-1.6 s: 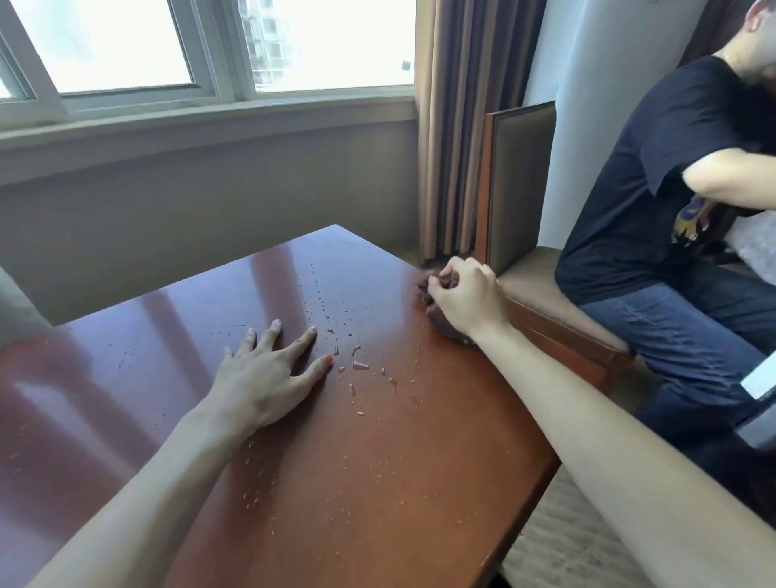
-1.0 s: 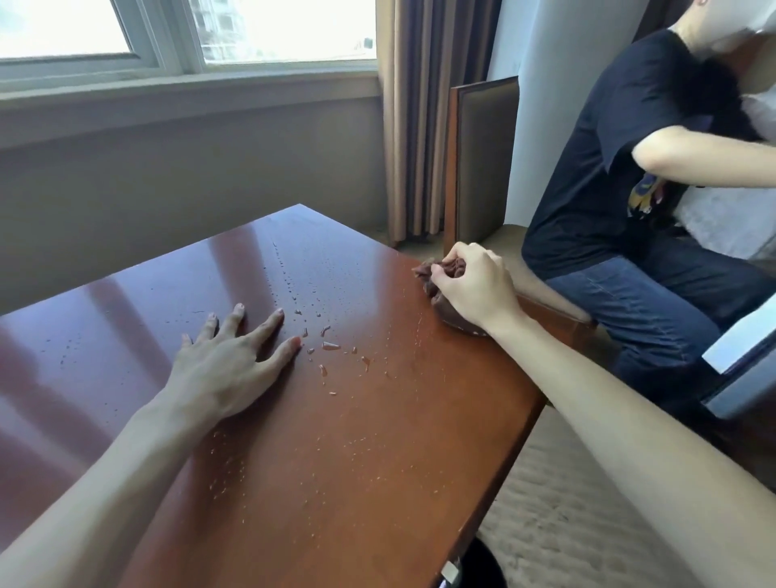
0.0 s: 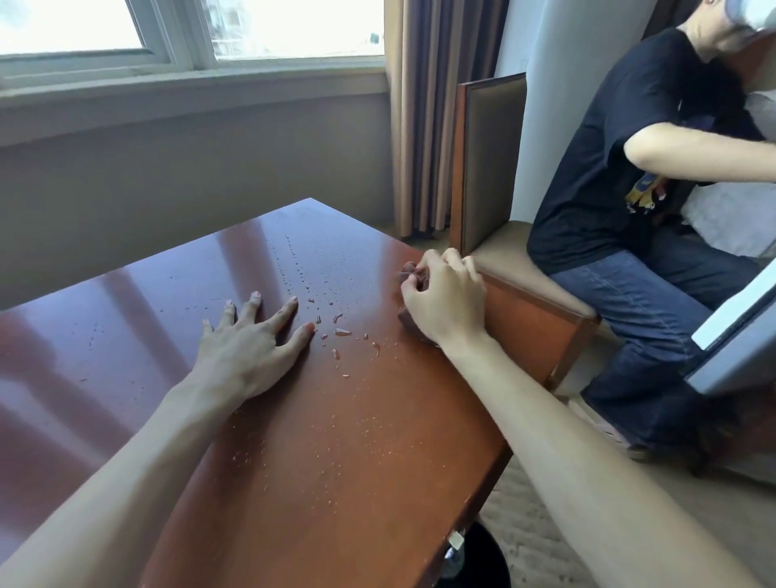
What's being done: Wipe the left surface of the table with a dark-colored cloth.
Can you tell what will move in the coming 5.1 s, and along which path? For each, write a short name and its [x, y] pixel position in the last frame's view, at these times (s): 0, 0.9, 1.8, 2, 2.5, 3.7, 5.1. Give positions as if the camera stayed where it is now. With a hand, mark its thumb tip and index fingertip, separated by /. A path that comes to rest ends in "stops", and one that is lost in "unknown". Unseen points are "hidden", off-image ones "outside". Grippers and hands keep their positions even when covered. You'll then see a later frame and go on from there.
dark brown cloth: [422, 303] [222, 244] [292, 232] [309, 283] [306, 238] [221, 240] [302, 216]
left hand: [310, 326]/[295, 297] [248, 298]/[239, 272] stops
right hand: [413, 278]/[421, 280] [208, 239]/[193, 235] [289, 219]/[281, 213] [281, 262]/[278, 258] [297, 217]/[299, 221] [203, 218]/[212, 225] [288, 194]/[298, 203]

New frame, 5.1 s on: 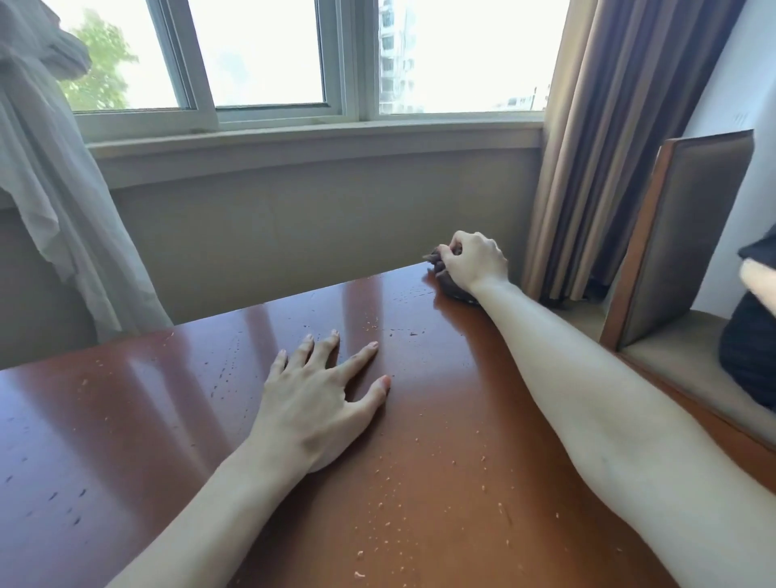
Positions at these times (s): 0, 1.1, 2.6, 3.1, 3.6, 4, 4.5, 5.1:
dark brown cloth: [452, 275] [448, 283] outside outside [106, 484] hidden hidden hidden
left hand: [385, 378]/[377, 339] [379, 379]/[375, 341] outside/[239, 564] unknown
right hand: [442, 248]/[451, 260] [442, 255]/[449, 268] [273, 530]/[304, 553] outside [50, 474]/[96, 453] unknown

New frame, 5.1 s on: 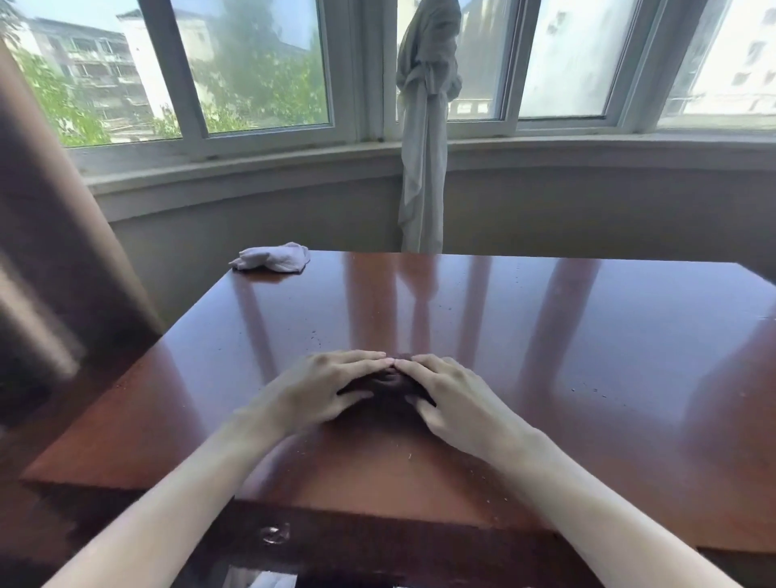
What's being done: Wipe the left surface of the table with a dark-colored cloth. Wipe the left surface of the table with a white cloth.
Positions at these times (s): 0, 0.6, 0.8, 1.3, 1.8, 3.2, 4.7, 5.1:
dark brown cloth: [386, 388] [335, 276] [342, 267] stops
white cloth: [272, 257] [272, 257] [272, 257] [272, 257] [262, 259] [233, 277] [181, 358] [97, 455]
left hand: [372, 391]/[391, 358] [325, 274]/[336, 253] [330, 266]/[339, 247] [280, 295]/[280, 289] [228, 304]/[231, 284] [229, 306]/[232, 287] [98, 335]/[111, 345] outside/[10, 440]
right hand: [409, 393]/[394, 358] [350, 276]/[343, 256] [354, 268]/[348, 250] [332, 290]/[324, 272] [256, 250]/[258, 252] [215, 269]/[208, 273] [114, 346]/[131, 354] outside/[22, 455]

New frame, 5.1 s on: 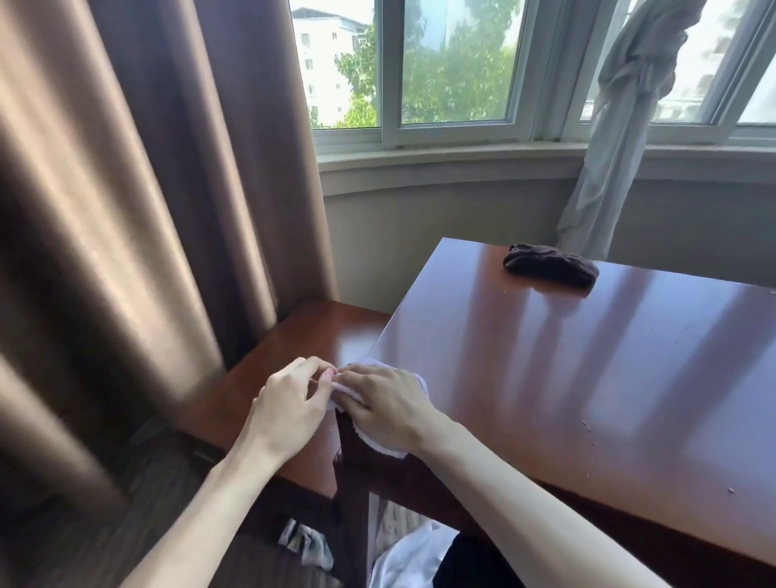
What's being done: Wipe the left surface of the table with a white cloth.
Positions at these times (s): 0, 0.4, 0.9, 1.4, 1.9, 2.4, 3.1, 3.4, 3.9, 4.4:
white cloth: [381, 404] [398, 377] [411, 360] [422, 309] [400, 335] [376, 432] [472, 462] [418, 437] [449, 453] [512, 493]
left hand: [330, 368]/[335, 374] [314, 404]/[325, 396] [331, 377]/[341, 371] [371, 356]/[373, 355] [358, 351]/[367, 353] [314, 435]/[334, 384] [359, 430]/[367, 406] [357, 427]/[365, 404] [360, 427]/[366, 404] [412, 441]/[405, 396]
right hand: [340, 386]/[334, 389] [366, 362]/[353, 355] [378, 342]/[371, 344] [408, 298]/[401, 296] [374, 322]/[372, 329] [345, 435]/[328, 430] [441, 464]/[425, 433] [386, 440]/[380, 428] [418, 458]/[406, 444] [471, 471]/[460, 453]

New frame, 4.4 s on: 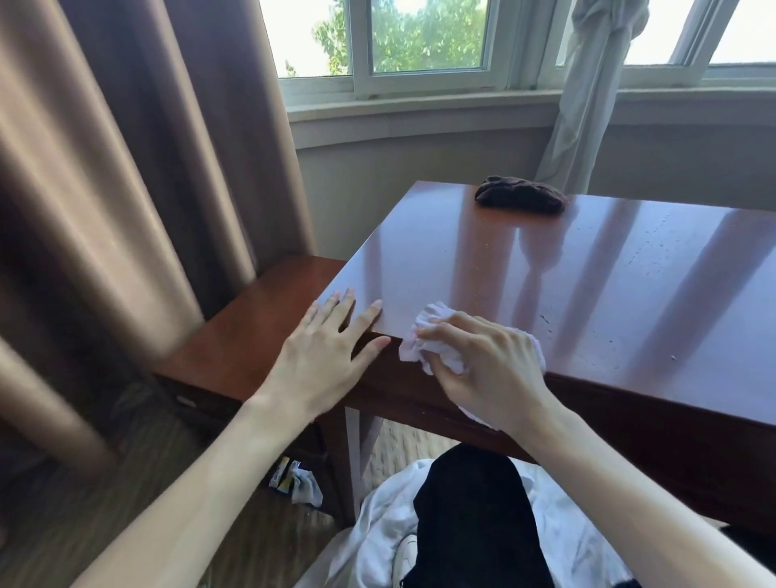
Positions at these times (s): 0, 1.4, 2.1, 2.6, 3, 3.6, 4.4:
white cloth: [466, 356] [442, 216] [442, 225] [453, 237] [439, 193] [450, 244] [447, 191]
left hand: [378, 336]/[373, 303] [409, 240]/[404, 224] [409, 240]/[405, 226] [421, 230]/[416, 214] [421, 231]/[417, 216] [412, 230]/[408, 220] [413, 228]/[411, 221]
right hand: [433, 353]/[422, 339] [425, 200]/[423, 202] [429, 204]/[424, 213] [434, 214]/[427, 210] [432, 178]/[431, 185] [422, 233]/[417, 231] [432, 180]/[430, 183]

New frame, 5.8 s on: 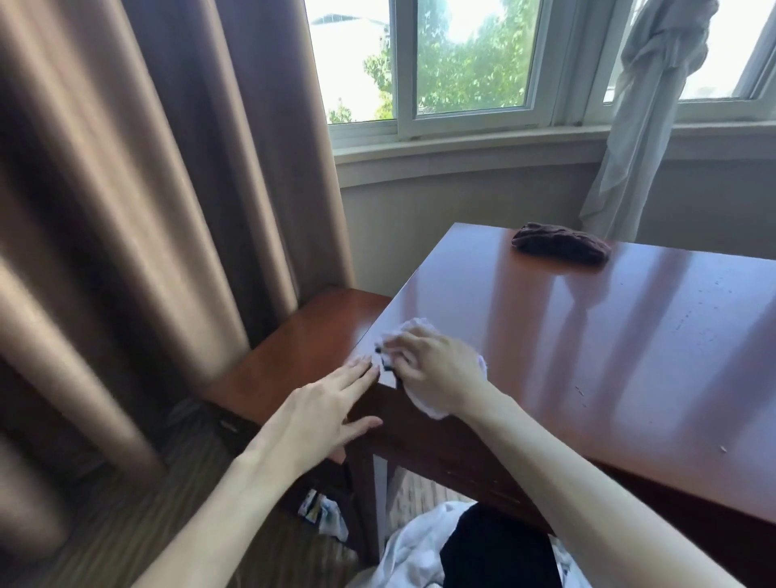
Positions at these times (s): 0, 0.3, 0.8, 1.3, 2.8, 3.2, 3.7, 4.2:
dark brown cloth: [560, 244] [560, 244] [560, 244] [560, 244] [570, 243] [524, 213] [477, 217] [484, 196]
white cloth: [428, 366] [454, 394] [580, 392] [551, 331] [584, 288] [556, 275] [532, 243] [523, 243]
left hand: [382, 420]/[378, 365] [389, 392]/[375, 377] [431, 372]/[421, 346] [459, 310]/[454, 291] [568, 253]/[569, 230] [528, 218]/[522, 205] [480, 218]/[470, 207] [487, 197]/[477, 187]
right hand: [396, 352]/[381, 342] [426, 380]/[402, 364] [543, 370]/[529, 348] [532, 312]/[518, 303] [567, 273]/[553, 263] [539, 257]/[526, 258] [517, 227]/[516, 232] [508, 229]/[509, 236]

